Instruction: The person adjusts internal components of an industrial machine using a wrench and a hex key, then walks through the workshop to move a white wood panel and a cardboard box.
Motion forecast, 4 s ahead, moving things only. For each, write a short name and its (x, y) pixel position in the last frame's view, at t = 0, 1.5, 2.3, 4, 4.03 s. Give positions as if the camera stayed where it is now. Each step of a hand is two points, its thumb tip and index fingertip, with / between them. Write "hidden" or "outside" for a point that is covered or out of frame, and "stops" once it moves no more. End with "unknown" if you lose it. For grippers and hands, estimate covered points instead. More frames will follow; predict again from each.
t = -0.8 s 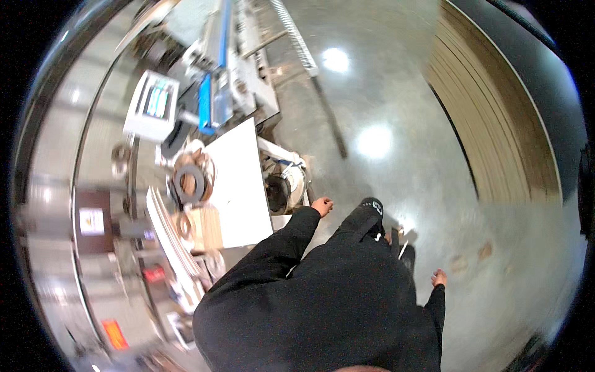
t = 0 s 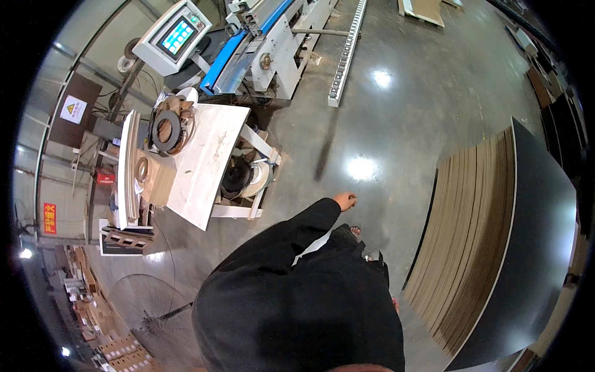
large black laminated wood panel: (532, 246) (532, 246) (521, 268) (530, 250) (530, 264)
left hand: (357, 200)/(354, 200) (349, 214)/(346, 213) (333, 203)/(334, 205) (381, 239)/(381, 240) (393, 254)/(393, 255)
right hand: (393, 297)/(392, 296) (496, 207)/(500, 200) (469, 344)/(456, 365) (449, 341)/(444, 337) (448, 343)/(444, 339)

